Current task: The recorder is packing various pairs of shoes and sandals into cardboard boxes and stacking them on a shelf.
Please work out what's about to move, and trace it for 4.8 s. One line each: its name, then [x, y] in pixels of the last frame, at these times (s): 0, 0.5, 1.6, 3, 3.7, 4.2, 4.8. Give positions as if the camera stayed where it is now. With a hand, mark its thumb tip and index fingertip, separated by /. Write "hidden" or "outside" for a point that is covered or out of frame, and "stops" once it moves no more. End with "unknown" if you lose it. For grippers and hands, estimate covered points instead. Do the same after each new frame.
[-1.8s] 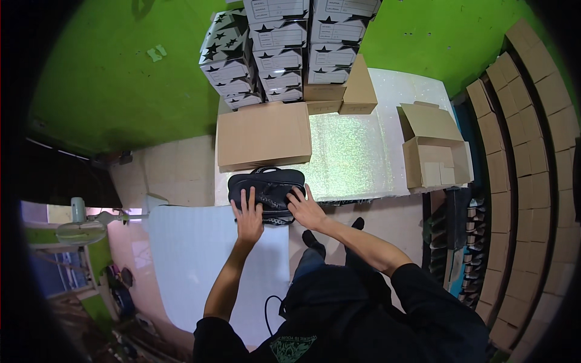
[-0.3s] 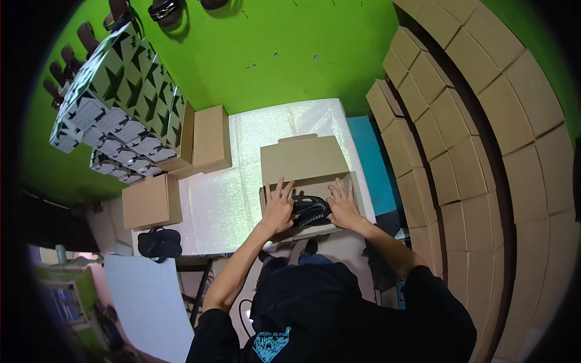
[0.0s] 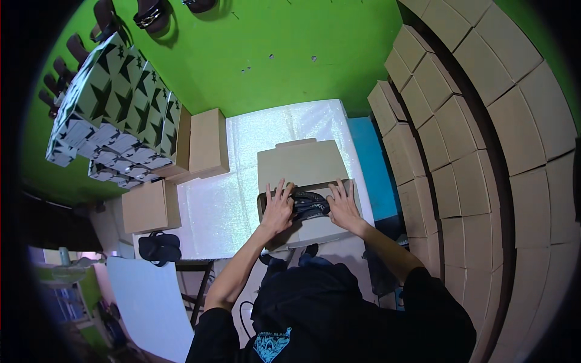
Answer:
first pair of black flip-flops: [309, 205] [307, 202] [304, 217] [304, 221] [304, 221] [304, 221] hidden
brown cardboard shoe box: [305, 191] [305, 191] [305, 191] [305, 191] [302, 193] [311, 215] [306, 213]
left hand: [292, 218]/[289, 205] [288, 216]/[287, 204] [287, 228]/[286, 226] [282, 221]/[262, 206] [282, 223]/[262, 209] [247, 233]/[235, 220] [296, 247]/[296, 232]
right hand: [331, 210]/[331, 199] [327, 209]/[327, 200] [320, 220]/[322, 214] [335, 214]/[345, 193] [295, 133]/[302, 138] [322, 234]/[325, 226] [333, 240]/[338, 216]

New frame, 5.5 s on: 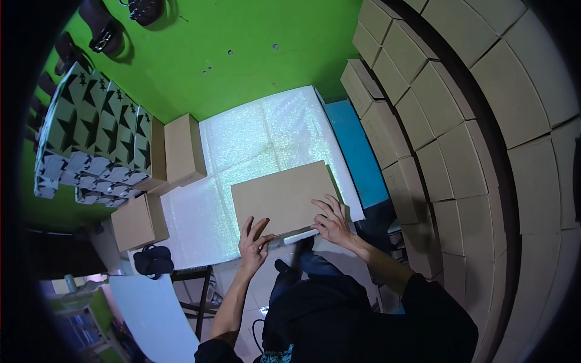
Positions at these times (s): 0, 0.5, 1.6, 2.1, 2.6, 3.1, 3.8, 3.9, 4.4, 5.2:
brown cardboard shoe box: [285, 201] [283, 224] outside outside outside outside outside outside outside outside
left hand: [268, 240]/[272, 237] [260, 267]/[264, 265] outside outside outside outside outside outside outside outside
right hand: [315, 227]/[319, 223] [315, 258]/[322, 258] outside outside outside outside outside outside outside outside

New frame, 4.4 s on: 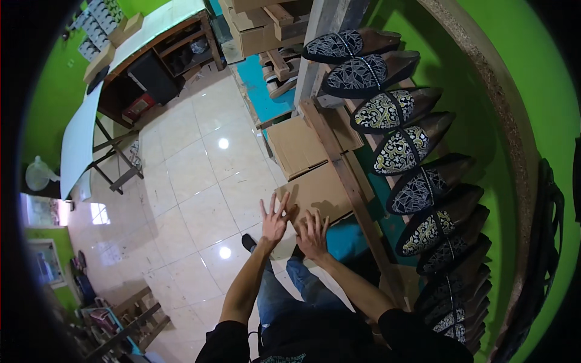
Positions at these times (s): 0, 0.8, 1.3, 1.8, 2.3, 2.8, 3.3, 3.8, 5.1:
brown cardboard shoe box: [99, 64] [99, 64] [99, 64] [99, 64] [99, 64] [99, 64] [98, 64] [95, 58] [165, 10]
left hand: [286, 217]/[296, 206] [292, 215]/[298, 199] [187, 203]/[173, 184] [121, 138]/[112, 126] [105, 89]/[97, 83] [96, 76]/[92, 69] [94, 82]/[94, 73] [91, 74]/[90, 66] [172, 17]/[169, 10]
right hand: [299, 234]/[302, 221] [305, 221]/[310, 208] [197, 175]/[197, 153] [134, 118]/[132, 101] [111, 70]/[110, 60] [103, 63]/[103, 56] [103, 70]/[102, 64] [102, 61]/[100, 56] [178, 4]/[181, 1]

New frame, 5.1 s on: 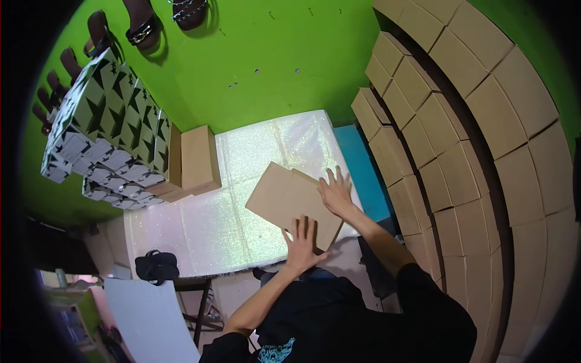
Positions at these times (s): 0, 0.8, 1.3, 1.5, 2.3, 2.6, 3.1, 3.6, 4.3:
brown cardboard shoe box: [296, 203] [292, 204] [285, 202] [284, 200] [286, 203] [288, 207] [289, 208] [297, 211] [299, 215]
left hand: [326, 252]/[312, 219] [254, 241]/[237, 217] [283, 236]/[283, 219] [280, 229]/[279, 224] [253, 231]/[244, 219] [259, 237]/[243, 228] [247, 241]/[243, 239] [268, 255]/[258, 246] [253, 239]/[245, 228]
right hand: [319, 190]/[322, 178] [324, 196]/[333, 191] [328, 211]/[327, 197] [322, 206]/[315, 193] [296, 163]/[295, 146] [335, 215]/[342, 202] [341, 213]/[346, 211] [347, 225]/[349, 222] [350, 230]/[353, 225]

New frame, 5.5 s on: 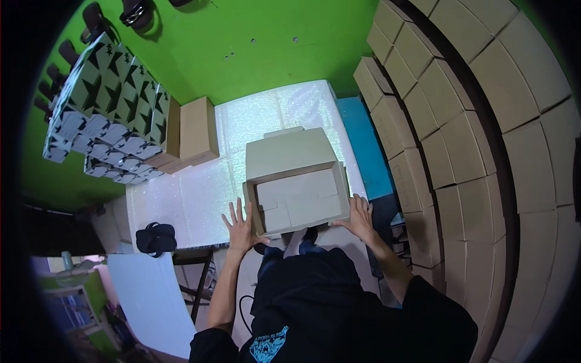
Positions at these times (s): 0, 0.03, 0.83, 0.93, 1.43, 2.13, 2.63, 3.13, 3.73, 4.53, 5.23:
second pair of black flip-flops: [156, 239] [156, 239] [156, 239] [156, 239] [163, 240] [160, 251] [167, 235] [283, 202] [300, 208] [297, 192] [295, 196]
left hand: [269, 244]/[248, 203] [270, 245]/[249, 203] [195, 258]/[168, 227] [177, 260]/[154, 232] [160, 254]/[152, 229] [154, 257]/[149, 249] [152, 244]/[150, 234] [259, 210]/[251, 200] [275, 215]/[269, 201] [271, 196]/[271, 188] [292, 215]/[296, 212]
right hand: [333, 225]/[351, 200] [333, 225]/[351, 200] [221, 229]/[219, 213] [197, 239]/[193, 226] [178, 246]/[173, 219] [179, 256]/[175, 244] [193, 238]/[190, 229] [316, 207]/[319, 194] [317, 203]/[317, 194] [324, 189]/[323, 183] [316, 194]/[319, 193]

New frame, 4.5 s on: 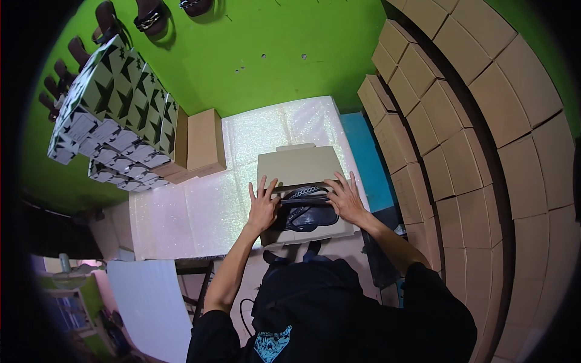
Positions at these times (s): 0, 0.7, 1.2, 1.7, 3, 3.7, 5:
left hand: [279, 208]/[279, 200] [298, 227]/[303, 224] [297, 238]/[298, 231] [271, 234]/[267, 224] [267, 223]/[255, 210] [287, 221]/[268, 206] [274, 229]/[255, 218]
right hand: [330, 202]/[330, 197] [322, 207]/[325, 206] [321, 208]/[324, 207] [345, 215]/[352, 201] [342, 216]/[351, 200] [327, 212]/[343, 189] [289, 152]/[292, 143]

